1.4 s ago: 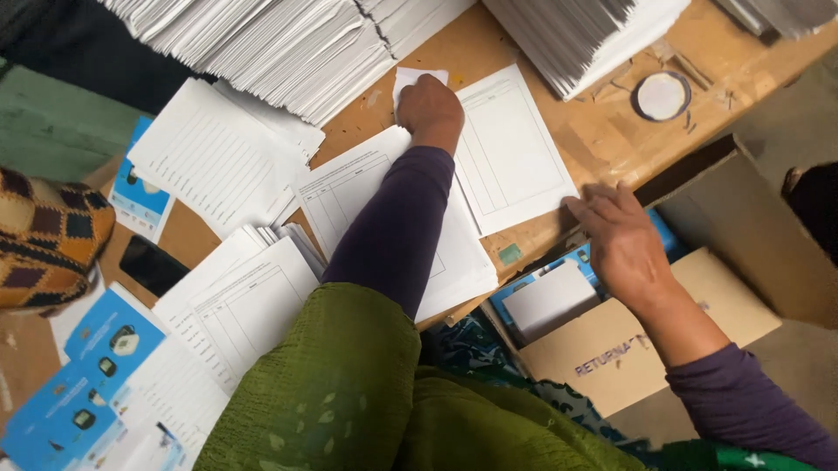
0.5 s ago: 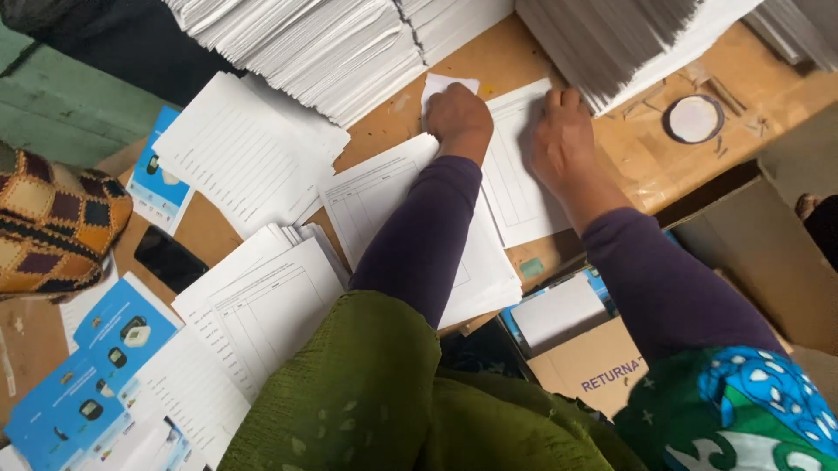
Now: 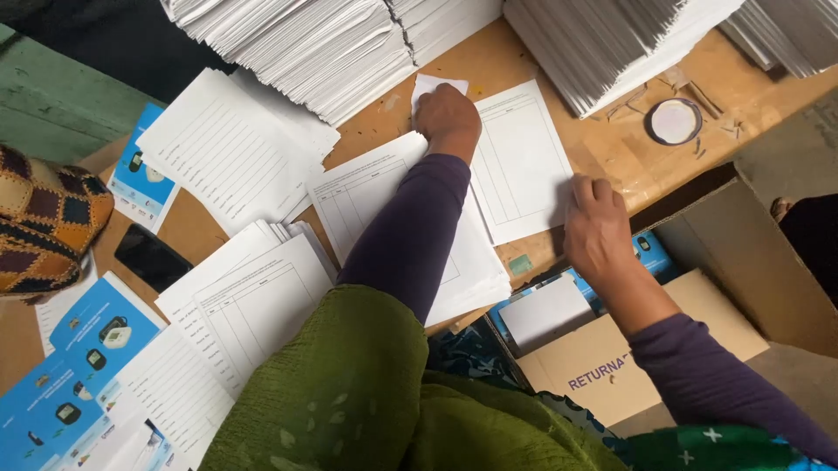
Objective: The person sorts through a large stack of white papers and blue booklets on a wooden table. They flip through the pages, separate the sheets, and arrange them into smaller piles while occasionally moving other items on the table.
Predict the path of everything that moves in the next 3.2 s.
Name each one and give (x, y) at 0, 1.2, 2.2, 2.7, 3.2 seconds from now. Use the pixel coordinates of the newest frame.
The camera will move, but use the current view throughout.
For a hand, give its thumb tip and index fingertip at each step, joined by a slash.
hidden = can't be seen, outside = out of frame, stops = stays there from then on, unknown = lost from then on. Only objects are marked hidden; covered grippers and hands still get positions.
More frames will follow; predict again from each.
folded white sheets with printed table: (520, 162) (520, 162) (537, 161) (590, 247) (510, 387)
left hand: (460, 111)/(451, 103) (454, 107)/(450, 112) (478, 81)/(475, 70) (482, 196)/(476, 160) (384, 458)/(393, 400)
right hand: (585, 215)/(577, 194) (476, 150)/(521, 106) (600, 280)/(621, 238) (569, 336)/(605, 307) (544, 403)/(561, 338)

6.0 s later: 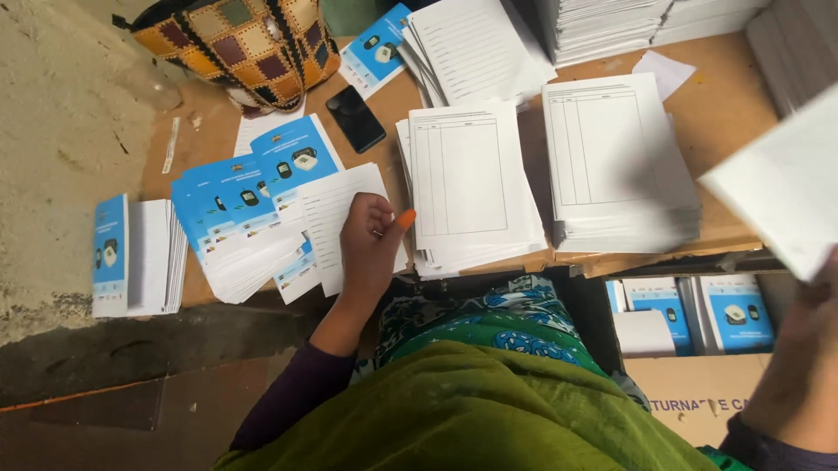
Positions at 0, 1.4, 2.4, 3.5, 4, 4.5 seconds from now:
folded white sheets with printed table: (792, 183) (623, 146) hidden (533, 171) (534, 182) (552, 188)
white booklet with lined form page: (465, 181) (458, 178) (532, 144) (466, 196) (460, 201) (438, 190)
left hand: (410, 213)/(392, 216) (407, 226)/(395, 222) (472, 192)/(457, 186) (485, 275)/(470, 214) (402, 252)/(402, 234) (363, 251)/(360, 230)
right hand: (835, 249)/(837, 230) (663, 218)/(676, 211) unknown

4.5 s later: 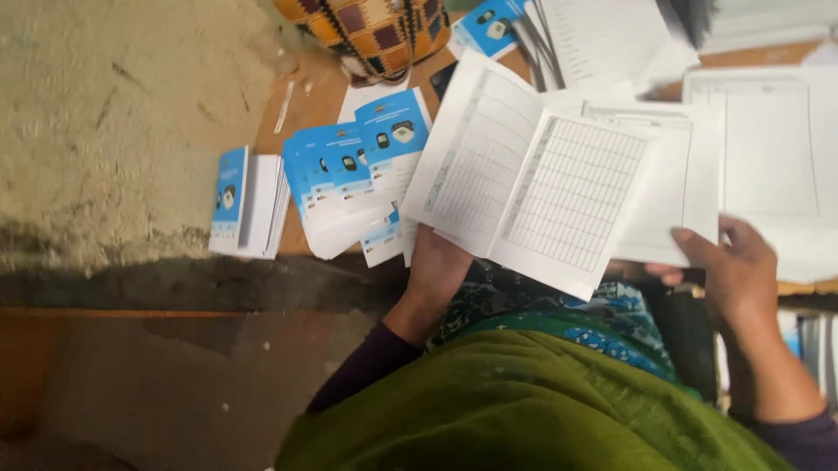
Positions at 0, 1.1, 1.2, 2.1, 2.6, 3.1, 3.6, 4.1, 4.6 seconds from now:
white booklet with lined form page: (526, 177) (550, 197) (528, 206) (556, 230) (578, 287) (541, 242) (429, 208) (450, 212) (450, 212)
left hand: (444, 230)/(443, 209) (438, 224)/(474, 207) (470, 231)/(472, 204) (487, 269)/(490, 262) (486, 275)/(499, 256) (468, 275)/(466, 279) (415, 221)/(388, 195) (729, 154)/(692, 148) (734, 158)/(692, 133)
right hand: (677, 233)/(696, 230) (598, 261)/(600, 226) (591, 273)/(595, 228) (627, 283)/(634, 257) (646, 270)/(629, 267) (621, 286)/(606, 278) (716, 248)/(712, 237) (811, 220)/outside (809, 219)/outside

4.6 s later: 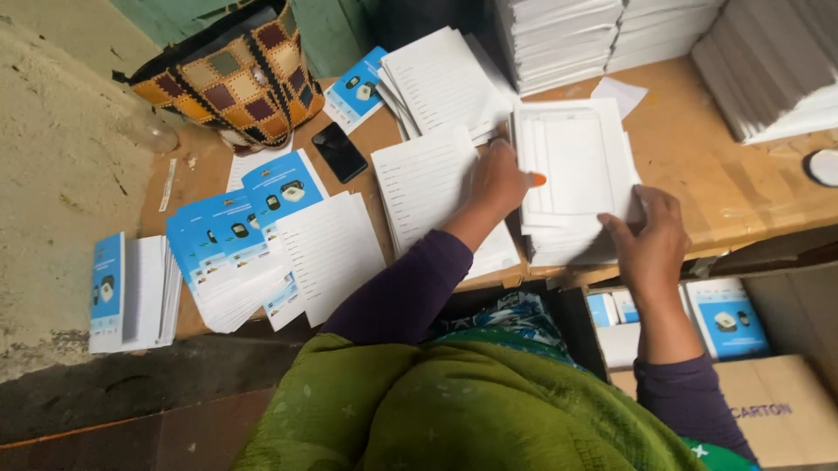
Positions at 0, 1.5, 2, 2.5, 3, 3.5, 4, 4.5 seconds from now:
folded white sheets with printed table: (571, 165) (652, 166) (604, 167) (435, 182) hidden hidden hidden hidden
white booklet with lined form page: (429, 196) (429, 196) (432, 188) (371, 196) (360, 222) (306, 246) (305, 253) (305, 253)
folded white sheets with printed table: hidden (519, 164) (519, 164) (519, 164) (519, 164) (519, 164) (552, 161) (640, 221)
left hand: (543, 178)/(513, 162) (503, 247)/(469, 232) (419, 220)/(414, 223) (321, 228)/(357, 205) (348, 249)/(329, 242) (377, 212)/(356, 195) (532, 184)/(516, 173) (507, 214)/(507, 212)
right hand: (605, 216)/(639, 189) (661, 221)/(686, 211) (629, 222)/(657, 236) (466, 220)/(466, 190) (444, 244)/(437, 210) (550, 207)/(564, 184) (561, 218)/(567, 197) (637, 214)/(632, 200)

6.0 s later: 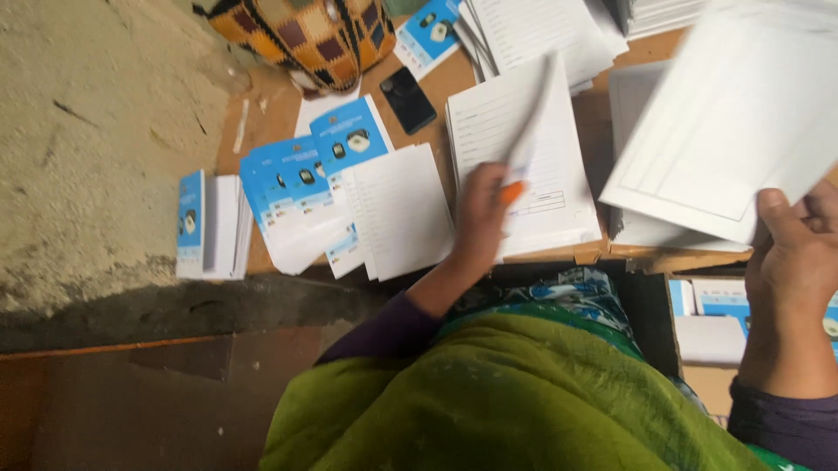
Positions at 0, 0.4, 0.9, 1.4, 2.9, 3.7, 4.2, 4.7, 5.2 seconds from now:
folded white sheets with printed table: (727, 118) (542, 134) hidden hidden hidden hidden hidden hidden hidden
white booklet with lined form page: (517, 150) (449, 156) (461, 178) (404, 214) (382, 211) stops
folded white sheets with printed table: (635, 118) (635, 118) (635, 118) (635, 118) (785, 146) (603, 125) hidden hidden hidden
white booklet with lined form page: hidden hidden (520, 163) (520, 163) (520, 163) (455, 141) (513, 151) (488, 148) (485, 154)
left hand: (519, 184)/(512, 182) (392, 195)/(413, 169) (427, 199)/(414, 192) (387, 224)/(360, 206) (581, 217)/(557, 200) (420, 179)/(434, 161) (437, 175)/(455, 165) (447, 182)/(445, 177) (435, 191)/(428, 189)
right hand: (762, 193)/(787, 205) (584, 175)/(601, 153) (525, 214)/(520, 192) (620, 181)/(656, 165) (790, 214)/(808, 243) (645, 170)/(650, 149) (576, 185)/(561, 157) (551, 186)/(537, 156) (572, 168)/(558, 156)

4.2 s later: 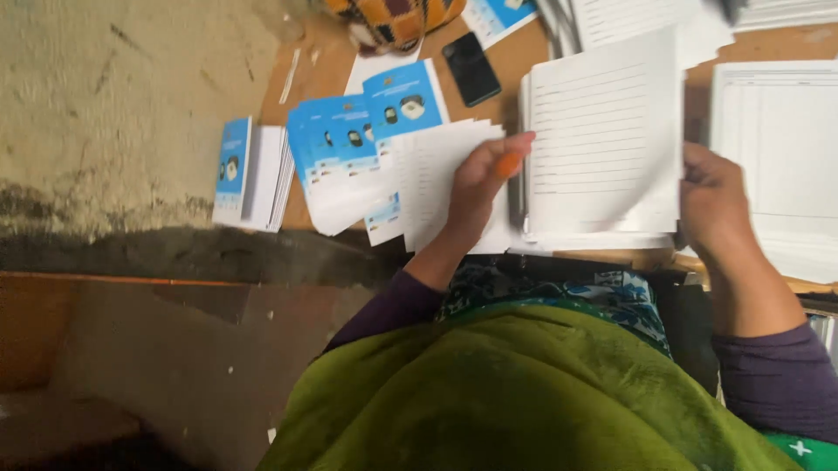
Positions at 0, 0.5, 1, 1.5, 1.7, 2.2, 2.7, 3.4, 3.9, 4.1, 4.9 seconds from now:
white booklet with lined form page: (605, 137) (578, 130) (575, 137) (444, 190) (453, 189) (460, 193) stops
folded white sheets with printed table: (783, 150) (783, 150) (783, 150) (783, 150) (783, 150) (796, 157) outside (833, 278) outside outside (663, 126)
white booklet with lined form page: hidden hidden hidden (605, 158) (605, 158) (605, 158) (605, 158) (605, 158) (605, 158) (605, 158) (520, 136)
left hand: (511, 153)/(529, 144) (519, 162)/(515, 156) (511, 170)/(501, 168) (429, 198)/(408, 181) (442, 189)/(421, 165) (723, 171)/(714, 153) (721, 230)/(738, 209) (695, 242)/(729, 216) (675, 224)/(618, 190) (660, 217)/(622, 195) (485, 182)/(476, 144)
right hand: (657, 183)/(646, 150) (633, 182)/(625, 147) (665, 165)/(647, 150) (750, 188)/(788, 158) (703, 206)/(767, 173) (724, 228)/(751, 218) outside outside outside outside (712, 186)/(745, 201)

